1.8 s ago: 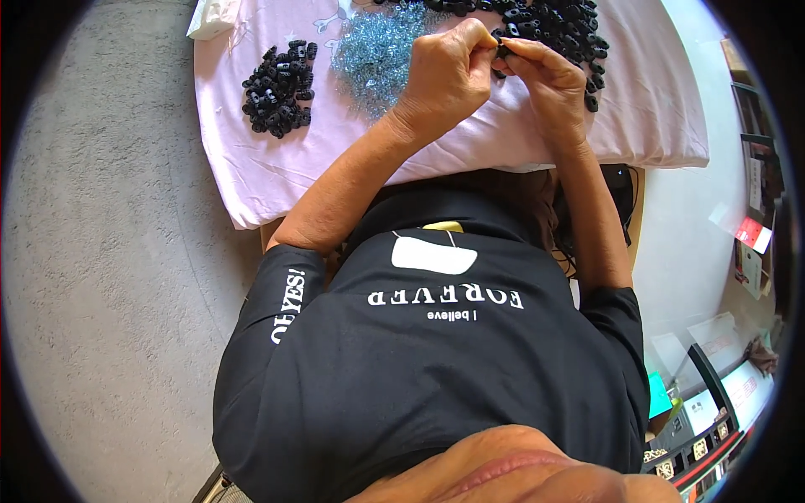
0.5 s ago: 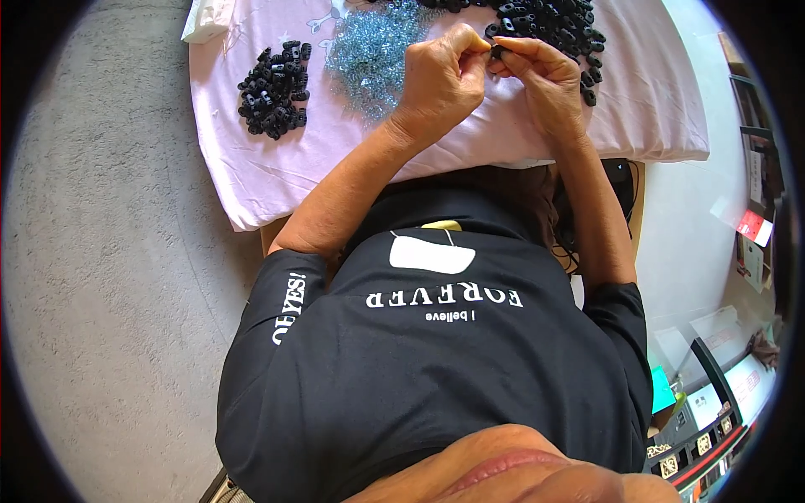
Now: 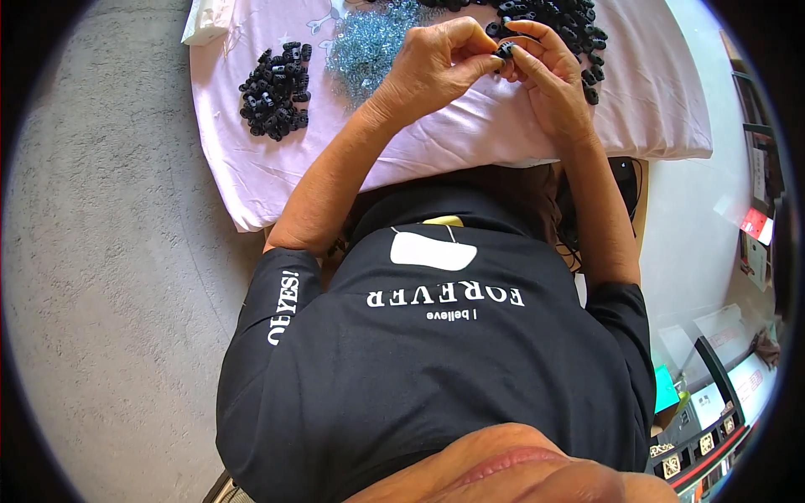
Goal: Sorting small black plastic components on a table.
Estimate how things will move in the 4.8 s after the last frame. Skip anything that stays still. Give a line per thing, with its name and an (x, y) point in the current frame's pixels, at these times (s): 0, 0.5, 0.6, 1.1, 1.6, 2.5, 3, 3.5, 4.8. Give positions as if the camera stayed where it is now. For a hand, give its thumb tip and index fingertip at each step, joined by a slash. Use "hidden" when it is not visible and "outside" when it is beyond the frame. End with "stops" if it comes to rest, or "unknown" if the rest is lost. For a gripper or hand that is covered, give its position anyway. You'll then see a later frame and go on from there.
black plastic cord lock: (504, 52) (500, 58) (501, 60) (496, 62) (297, 47) stops
black plastic cord lock: hidden hidden hidden hidden hidden hidden hidden (544, 33) (524, 36)
left hand: (498, 61)/(490, 49) (505, 78)/(508, 44) (506, 81)/(509, 45) (507, 79)/(502, 52) (316, 40)/(299, 34) (482, 50)/(491, 40) (481, 53)/(480, 43) (480, 34)/(482, 31) (477, 59)/(486, 51)
right hand: (518, 49)/(509, 25) (513, 52)/(502, 28) (513, 54)/(501, 30) (508, 57)/(495, 35) (512, 48)/(503, 36) (497, 63)/(504, 57) (505, 56)/(506, 46) (535, 42)/(538, 29) (531, 44)/(525, 29)

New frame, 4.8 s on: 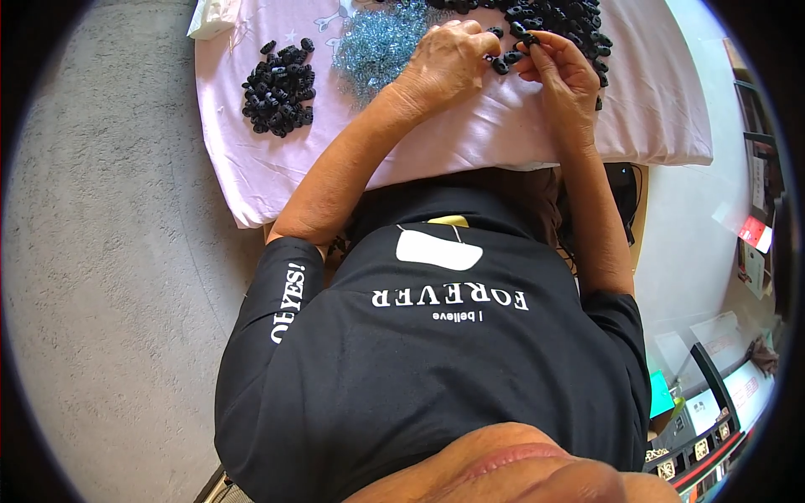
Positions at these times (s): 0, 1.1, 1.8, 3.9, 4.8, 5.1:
black plastic cord lock: (530, 40) (520, 48) (554, 45) (500, 55) (510, 49) (507, 53)
small black plastic plunger: hidden (483, 80) (483, 80) (483, 80) (497, 52) (499, 53)
left hand: (483, 62)/(491, 54) (449, 41)/(452, 40) (452, 75)/(456, 68) (491, 51)/(492, 46) stops
right hand: (537, 48)/(530, 34) (521, 55)/(515, 42) (553, 51)/(552, 39) (505, 61)/(498, 49) (523, 56)/(510, 43) (514, 58)/(502, 47)

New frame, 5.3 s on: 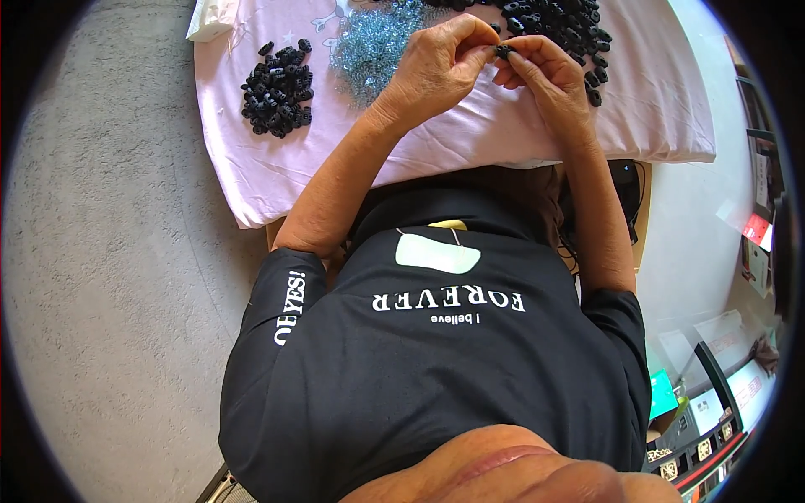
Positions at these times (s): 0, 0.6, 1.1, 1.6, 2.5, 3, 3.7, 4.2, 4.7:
black plastic cord lock: (504, 52) (504, 56) (508, 54) (506, 62) (347, 8) hidden hidden hidden hidden
left hand: (491, 50)/(491, 43) (491, 52)/(491, 51) (505, 69)/(502, 49) (505, 84)/(511, 51) (359, 19)/(347, 8) (359, 6)/outside outside outside outside
right hand: (512, 56)/(499, 45) (508, 61)/(499, 51) (521, 55)/(503, 42) (519, 56)/(503, 35) (515, 57)/(501, 38) (504, 45)/(501, 38) (487, 64)/(476, 44) (477, 70)/(461, 35) (491, 62)/(491, 32)

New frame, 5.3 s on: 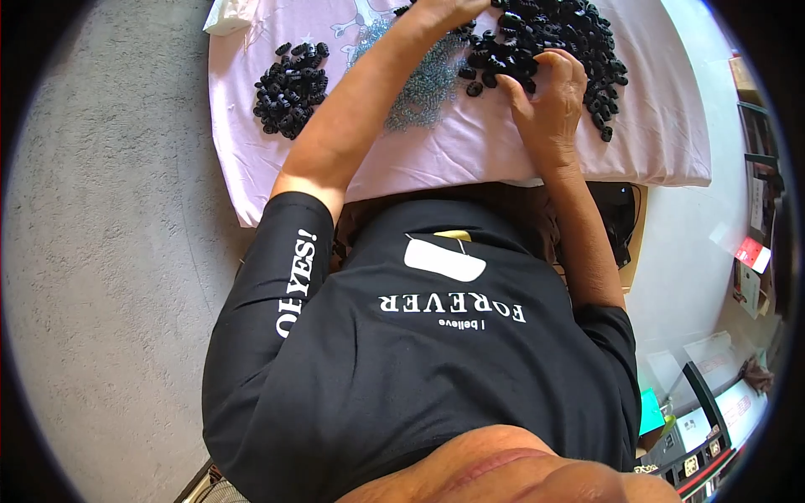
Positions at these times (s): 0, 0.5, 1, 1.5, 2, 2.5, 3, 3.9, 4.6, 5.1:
large heap of black plastic parts: (553, 35) (550, 43) (557, 41) (547, 53) (554, 50) (567, 40) stops
left hand: outside (551, 22)/outside (540, 51)/(544, 39) (521, 111)/(534, 81) (546, 125)/(568, 90) (494, 67)/(497, 47) (498, 73)/(507, 58) (500, 25)/(496, 22) (504, 3)/(507, 7) (517, 12)/(520, 13)
right hand: (504, 77)/(540, 57) (493, 78)/(556, 34) (523, 72)/(554, 33) (549, 74)/(564, 38) (579, 59)/(603, 42) (553, 72)/(555, 57) (523, 80)/(521, 70) (507, 88)/(510, 74) (521, 83)/(519, 71) (537, 74)/(537, 61)

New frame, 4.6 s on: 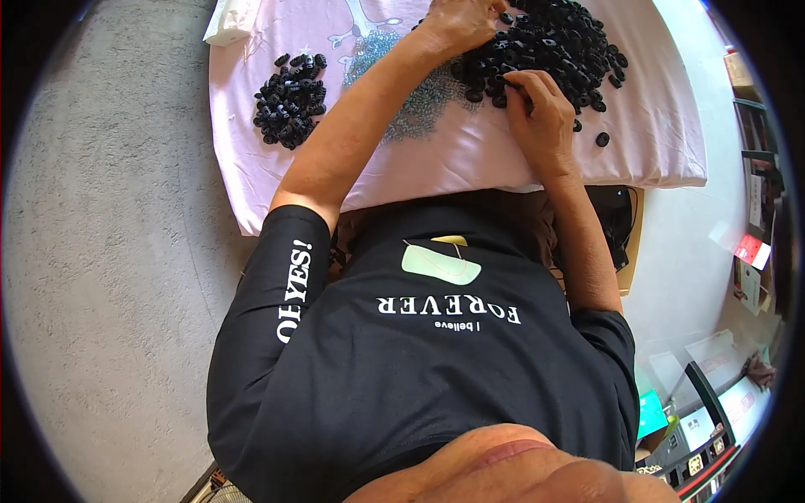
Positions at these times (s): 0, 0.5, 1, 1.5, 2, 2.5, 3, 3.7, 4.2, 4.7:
black plastic cord lock: hidden hidden hidden hidden hidden hidden (515, 31) (551, 38) (561, 84) (543, 86)
left hand: (494, 10)/(497, 13) (507, 18)/(510, 19) (502, 22)/(506, 23) (515, 32)/(516, 29) (506, 25)/(506, 24) (486, 61)/(482, 55) (477, 82)/(487, 70) (478, 119)/(485, 112) (492, 104)/(496, 97) (504, 102)/(506, 98)
right hand: (512, 89)/(510, 77) (527, 80)/(528, 67) (532, 78)/(534, 63) (539, 78)/(545, 61) (536, 77)/(545, 61) (533, 72)/(534, 62) (519, 34)/(526, 34) (553, 44)/(548, 38) (562, 90)/(561, 81) (548, 89)/(544, 78)

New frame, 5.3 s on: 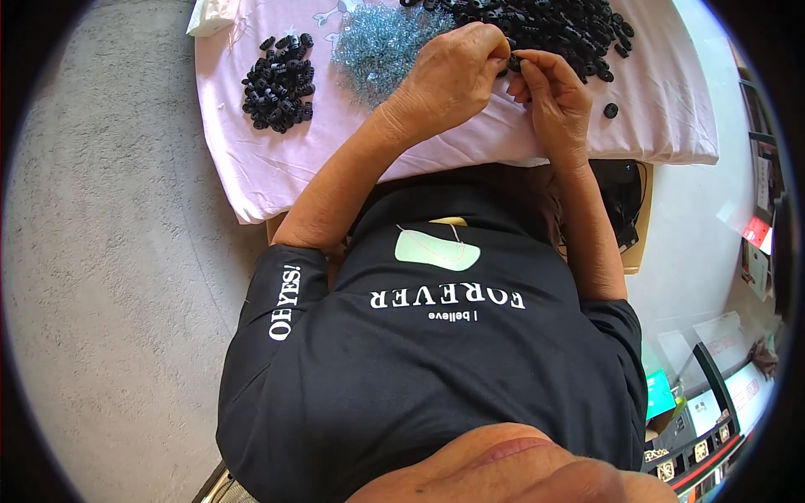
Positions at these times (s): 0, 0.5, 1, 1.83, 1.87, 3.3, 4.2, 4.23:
black plastic cord lock: (514, 63) (517, 60) (519, 60) (492, 72) (492, 72) (496, 83) (295, 54) (293, 57)
small black plastic plunger: hidden (483, 93) (483, 85) (483, 71) (483, 71) hidden hidden hidden
left hand: (499, 60)/(499, 53) (504, 66)/(502, 63) (475, 98)/(482, 89) (474, 74)/(480, 65) (473, 74)/(479, 66) (494, 103)/(505, 70) (314, 50)/(300, 40) (305, 54)/(293, 45)
right hand: (525, 63)/(516, 53) (527, 63)/(512, 51) (528, 63)/(520, 50) (500, 73)/(490, 64) (499, 74)/(489, 64) (502, 71)/(499, 49) (546, 61)/(539, 50) (547, 60)/(541, 49)

